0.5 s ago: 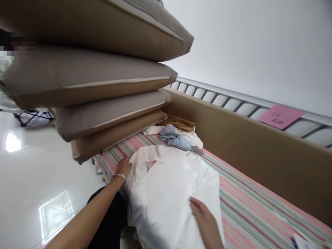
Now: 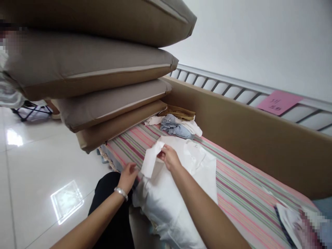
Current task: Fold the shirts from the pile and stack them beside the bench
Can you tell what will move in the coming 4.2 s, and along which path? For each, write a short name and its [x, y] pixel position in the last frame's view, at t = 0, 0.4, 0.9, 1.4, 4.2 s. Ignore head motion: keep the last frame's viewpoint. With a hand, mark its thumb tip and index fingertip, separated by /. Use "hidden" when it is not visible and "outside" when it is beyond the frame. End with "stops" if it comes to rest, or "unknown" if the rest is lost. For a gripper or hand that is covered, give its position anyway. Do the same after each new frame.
white button-up shirt: [177, 185] [177, 185] [185, 186] [193, 195] [188, 171]
left hand: [140, 172]/[139, 167] [141, 188]/[137, 183] [146, 190]/[148, 187] [162, 214]/[166, 202] [188, 201]/[188, 202]
right hand: [160, 149]/[160, 145] [166, 125]/[166, 123] [191, 118]/[190, 115] [227, 139]/[225, 135] [199, 144]/[197, 142]

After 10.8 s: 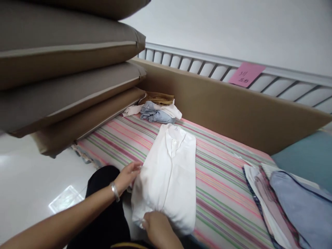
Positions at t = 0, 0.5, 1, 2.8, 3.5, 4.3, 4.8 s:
white button-up shirt: [169, 177] [169, 176] [167, 177] [167, 201] [170, 232] [173, 171] [171, 168]
left hand: [141, 172]/[142, 165] [141, 197]/[139, 195] [142, 196]/[142, 195] [140, 245]/[143, 232] outside [160, 176]/[162, 170] [173, 184]/[176, 172]
right hand: [144, 223]/[144, 226] [151, 219]/[148, 215] [165, 182]/[165, 185] outside/[170, 244] outside [191, 191]/[187, 184] [178, 186]/[182, 175]

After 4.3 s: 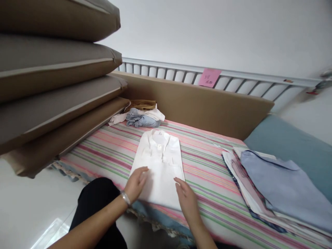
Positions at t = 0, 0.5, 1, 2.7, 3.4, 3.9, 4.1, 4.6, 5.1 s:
white button-up shirt: [158, 168] [159, 166] [158, 166] [157, 181] [158, 164] [158, 165] [158, 164] [178, 145] [170, 170]
left hand: [146, 175]/[148, 169] [161, 181]/[163, 169] [150, 188]/[153, 174] [130, 191]/[129, 196] [145, 142]/[142, 142] [144, 149]/[141, 146] [145, 148]/[142, 145] [154, 141]/[152, 143] [138, 161]/[143, 161]
right hand: [176, 183]/[173, 178] [166, 182]/[169, 171] [173, 193]/[174, 180] [193, 212]/[185, 206] [172, 145]/[172, 148] unknown

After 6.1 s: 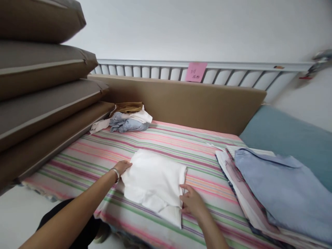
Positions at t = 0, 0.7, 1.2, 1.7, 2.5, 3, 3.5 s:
white button-up shirt: [156, 183] [155, 184] [155, 184] [156, 180] [150, 179] [149, 181] [153, 196]
left hand: [132, 162]/[131, 166] [141, 149]/[139, 153] [139, 152]/[137, 151] [146, 176]/[147, 165] [122, 174]/[123, 167] unknown
right hand: [181, 196]/[180, 185] [180, 194]/[181, 184] [181, 196]/[180, 185] [180, 197]/[181, 186] [189, 203]/[181, 211] [163, 210]/[161, 202] [171, 204]/[174, 200]

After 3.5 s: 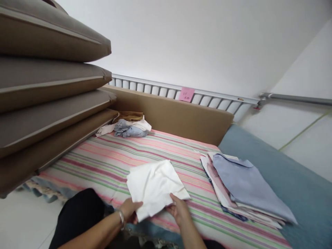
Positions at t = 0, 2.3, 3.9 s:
white button-up shirt: [156, 187] [157, 188] [163, 173]
left hand: [146, 204]/[145, 210] [139, 174]/[138, 172] [143, 158]/[142, 157]
right hand: [169, 191]/[170, 191] [183, 198]/[178, 197] unknown

